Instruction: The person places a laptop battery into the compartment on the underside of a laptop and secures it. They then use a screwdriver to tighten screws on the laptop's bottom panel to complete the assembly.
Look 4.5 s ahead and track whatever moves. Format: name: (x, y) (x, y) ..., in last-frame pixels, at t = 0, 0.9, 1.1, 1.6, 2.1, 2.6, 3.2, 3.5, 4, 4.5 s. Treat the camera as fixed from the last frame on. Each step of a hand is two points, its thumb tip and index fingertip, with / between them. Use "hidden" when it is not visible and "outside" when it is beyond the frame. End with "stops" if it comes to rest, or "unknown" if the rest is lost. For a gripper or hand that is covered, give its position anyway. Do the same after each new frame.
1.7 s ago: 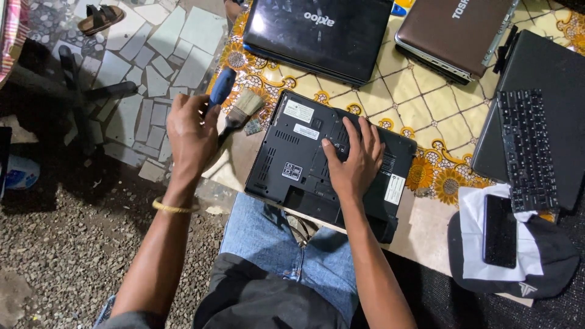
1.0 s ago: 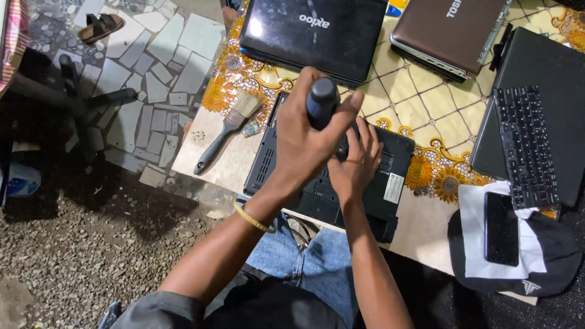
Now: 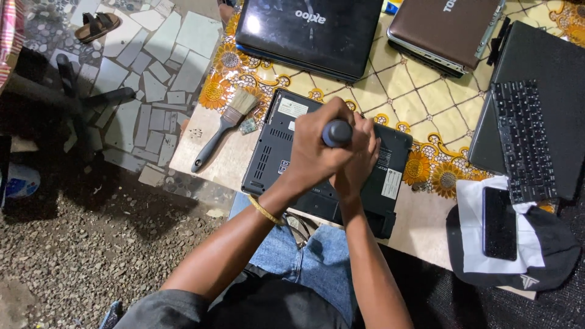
blue-handled screwdriver: (335, 135) (336, 137) (344, 128) (338, 125) (340, 122) (341, 120) (350, 119) (347, 113) (346, 112) (334, 118)
left hand: (367, 132)/(352, 133) (363, 142)/(351, 115) (357, 136)/(346, 108) (346, 132)/(334, 100) (352, 128)/(337, 89) (353, 132)/(347, 97) (361, 129)/(363, 100) (359, 125)/(346, 79) (358, 125)/(352, 95) (347, 125)/(345, 98)
right hand: (338, 138)/(352, 121) (344, 123)/(350, 116) (352, 118)/(345, 98) (346, 110)/(344, 91) (356, 103)/(363, 95) (359, 97)/(361, 96) (355, 82)/(377, 95) (347, 71)/(361, 73) (351, 73)/(360, 87) (338, 80)/(343, 88)

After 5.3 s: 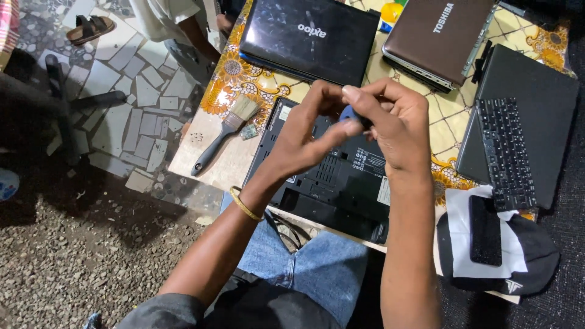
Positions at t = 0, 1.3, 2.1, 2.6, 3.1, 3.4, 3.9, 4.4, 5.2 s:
blue-handled screwdriver: (346, 117) (341, 145) (339, 139) (339, 138) (338, 144) (343, 139) (338, 136) (337, 147) (339, 145)
left hand: (358, 127)/(353, 98) (355, 157)/(356, 126) (350, 154)/(355, 121) (354, 155)/(348, 127) (335, 136)/(353, 132) (354, 148)/(352, 130) (338, 141)/(343, 142) (342, 137)/(347, 147) (336, 155)/(354, 142)
right hand: (349, 89)/(354, 98) (353, 103)/(348, 119) (351, 98)/(348, 112) (349, 110)/(360, 115) (352, 110)/(361, 118) (359, 109)/(364, 118) (348, 106)/(356, 116) (347, 112)/(353, 116) (355, 112)/(353, 128)

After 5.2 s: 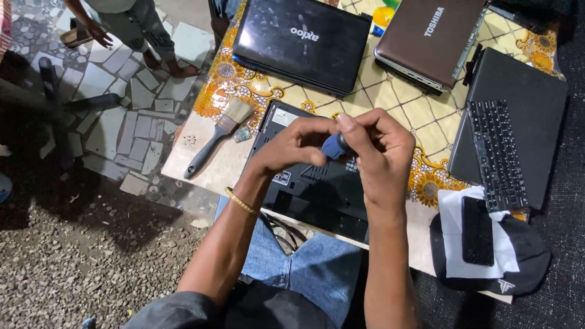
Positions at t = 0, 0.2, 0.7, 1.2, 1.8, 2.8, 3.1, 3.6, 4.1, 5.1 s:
blue-handled screwdriver: (331, 149) (331, 144) (331, 141) (338, 142) (344, 138) (332, 136) (344, 107) (350, 97) stops
left hand: (328, 159)/(346, 146) (340, 156)/(340, 140) (339, 147)/(344, 137) (353, 151)/(345, 128) (360, 147)/(359, 124) (349, 137)/(356, 120) (375, 103)/(365, 108) (378, 89)/(370, 98) (378, 103)/(382, 99) (363, 98)/(363, 89)
right hand: (345, 116)/(344, 132) (347, 115)/(349, 131) (350, 112)/(362, 129) (351, 110)/(358, 125) (359, 107)/(367, 131) (339, 101)/(338, 115) (389, 63)/(354, 80) (393, 58)/(358, 80) (374, 87)/(363, 84) (371, 69)/(359, 65)

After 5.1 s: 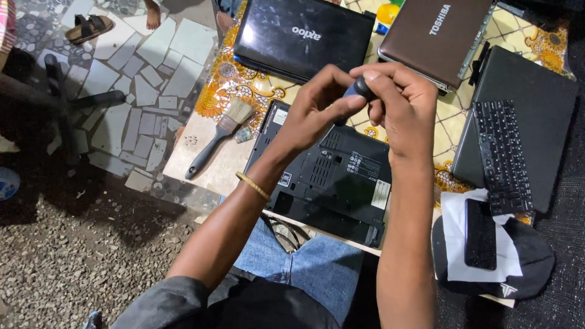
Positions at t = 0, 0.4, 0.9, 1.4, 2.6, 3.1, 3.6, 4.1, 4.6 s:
blue-handled screwdriver: (349, 99) (352, 98) (348, 111) (347, 103) (348, 107) (350, 107) (353, 107) (353, 101) (364, 106)
left hand: (361, 101)/(361, 92) (368, 101)/(360, 84) (346, 87)/(356, 97) (346, 74)/(362, 108) (347, 81)/(365, 107) (347, 84)/(367, 98) (348, 80)/(357, 90) (364, 111)/(362, 96) (380, 121)/(383, 88)
right hand: (369, 72)/(356, 68) (376, 76)/(362, 69) (366, 80)/(353, 73) (368, 76)/(358, 71) (368, 82)/(364, 87) (365, 78)/(359, 78) (368, 73)/(358, 81) (367, 75)/(358, 84) (383, 76)/(375, 92)

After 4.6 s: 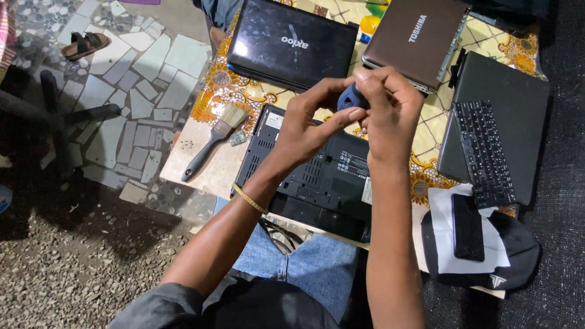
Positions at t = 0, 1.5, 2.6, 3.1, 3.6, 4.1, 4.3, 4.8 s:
blue-handled screwdriver: (347, 101) (350, 105) (325, 110) (322, 112) (329, 112) (341, 100) (349, 78) (346, 78)
left hand: (362, 114)/(363, 84) (355, 111)/(362, 85) (329, 117)/(336, 102) (332, 124)/(331, 106) (340, 124)/(340, 104) (350, 111)/(352, 83) (355, 85)/(366, 68) (351, 82)/(359, 80)
right hand: (363, 74)/(356, 89) (369, 79)/(363, 94) (334, 81)/(330, 89) (332, 83)/(329, 91) (340, 82)/(337, 91) (358, 72)/(348, 84) (363, 56)/(361, 63) (356, 59)/(356, 67)

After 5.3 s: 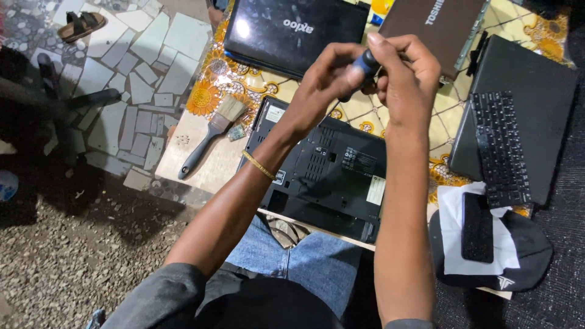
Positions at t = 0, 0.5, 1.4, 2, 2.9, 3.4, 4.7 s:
left hand: (359, 76)/(365, 58) (357, 69)/(364, 83) (347, 74)/(343, 82) (361, 70)/(372, 49) (356, 76)/(360, 64) (359, 89)/(351, 77) (347, 62)/(356, 78)
right hand: (374, 37)/(378, 58) (373, 37)/(364, 51) (361, 39)/(348, 58) (378, 40)/(364, 54) (372, 38)/(350, 59) (360, 42)/(359, 73) (366, 43)/(368, 73)

